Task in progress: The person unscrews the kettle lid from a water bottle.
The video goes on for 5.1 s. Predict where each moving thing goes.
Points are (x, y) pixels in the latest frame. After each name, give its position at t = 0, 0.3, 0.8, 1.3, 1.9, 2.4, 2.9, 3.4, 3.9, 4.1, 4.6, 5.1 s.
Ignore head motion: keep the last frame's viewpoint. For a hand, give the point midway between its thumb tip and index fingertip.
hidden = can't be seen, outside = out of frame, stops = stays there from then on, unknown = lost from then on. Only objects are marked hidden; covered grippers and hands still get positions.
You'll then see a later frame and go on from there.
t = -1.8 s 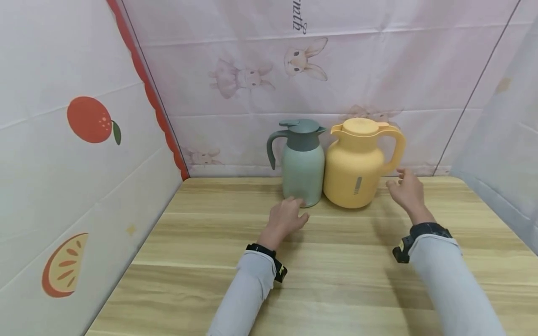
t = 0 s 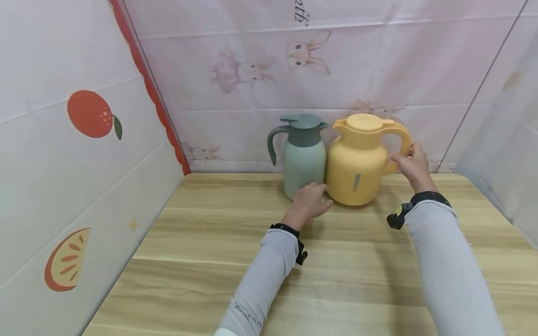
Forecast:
yellow thermos kettle: (357, 166) (359, 167) (361, 168) (360, 170) (357, 174) (355, 179) (352, 186) (349, 193) (347, 198) (346, 200) (343, 206) (340, 211)
yellow kettle lid: (364, 121) (367, 122) (369, 124) (368, 124) (366, 129) (364, 134) (361, 140) (357, 146) (354, 151) (353, 153) (349, 159) (347, 164)
left hand: (325, 195) (328, 194) (327, 194) (326, 197) (322, 201) (315, 205) (313, 209) (311, 211) (308, 213) (307, 214) (301, 221) (298, 225)
right hand: (395, 149) (397, 153) (395, 154) (394, 160) (394, 167) (394, 172) (393, 177) (392, 184) (389, 189) (389, 192) (387, 198) (385, 203)

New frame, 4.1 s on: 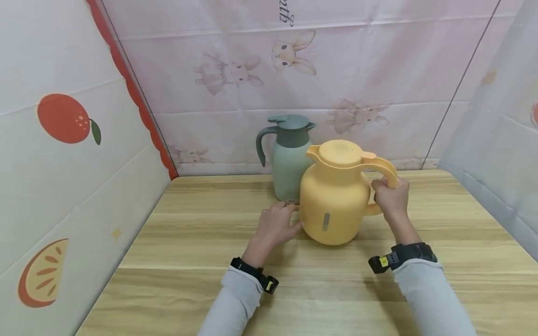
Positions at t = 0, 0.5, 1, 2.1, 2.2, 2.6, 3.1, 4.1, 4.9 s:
yellow thermos kettle: (335, 200) (332, 206) (329, 210) (322, 219) stops
yellow kettle lid: (340, 152) (337, 158) (334, 163) (324, 172) stops
left hand: (297, 215) (291, 222) (289, 226) (275, 231) (275, 232) (277, 230) (279, 220) (283, 185) (313, 175)
right hand: (376, 190) (374, 196) (373, 201) (365, 207) stops

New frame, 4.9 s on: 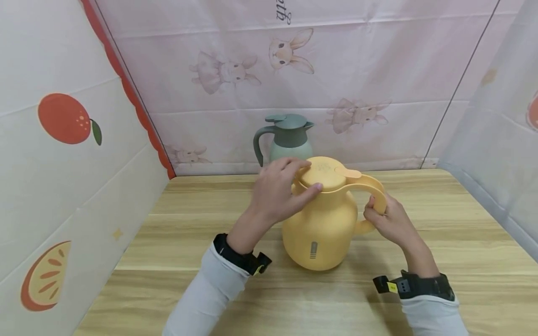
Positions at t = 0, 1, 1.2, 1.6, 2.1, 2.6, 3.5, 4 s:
left hand: (311, 176) (337, 173) (339, 173) (339, 173) (340, 173) (341, 171) (339, 172) (337, 168)

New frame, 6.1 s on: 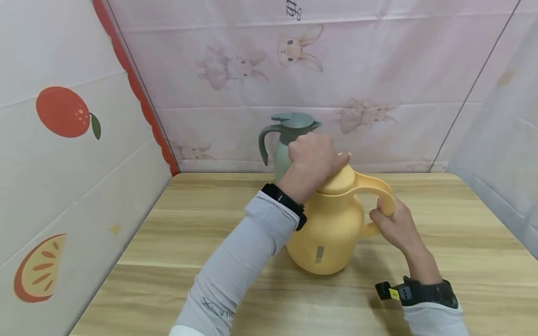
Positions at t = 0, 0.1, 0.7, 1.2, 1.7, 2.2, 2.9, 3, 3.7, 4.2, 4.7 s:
left hand: (332, 159) (331, 159) (319, 154) (315, 153) (307, 155) (303, 158) (302, 160) (302, 161) (305, 175) (316, 184) (327, 194)

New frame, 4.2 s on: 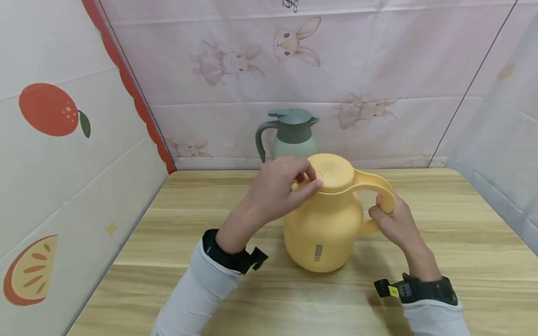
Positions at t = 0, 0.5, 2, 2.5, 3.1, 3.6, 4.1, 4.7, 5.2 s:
left hand: (312, 184) (323, 194) (351, 176) (351, 167) (337, 154) (333, 153) (333, 153) (331, 153) (326, 161)

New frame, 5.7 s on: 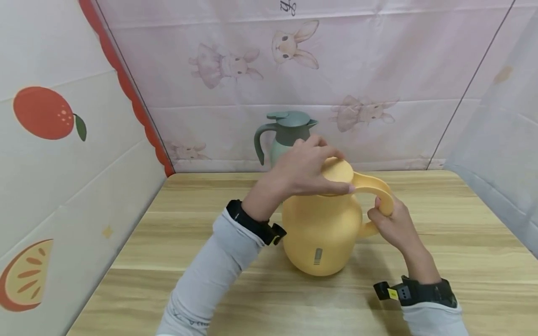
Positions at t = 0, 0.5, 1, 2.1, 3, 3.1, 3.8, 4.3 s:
yellow kettle lid: (329, 174) (328, 173) (329, 172) (333, 168) (331, 164) (328, 163) (299, 163) (271, 166)
left hand: (344, 174) (344, 176) (346, 174) (349, 168) (346, 161) (344, 160) (314, 159) (286, 163)

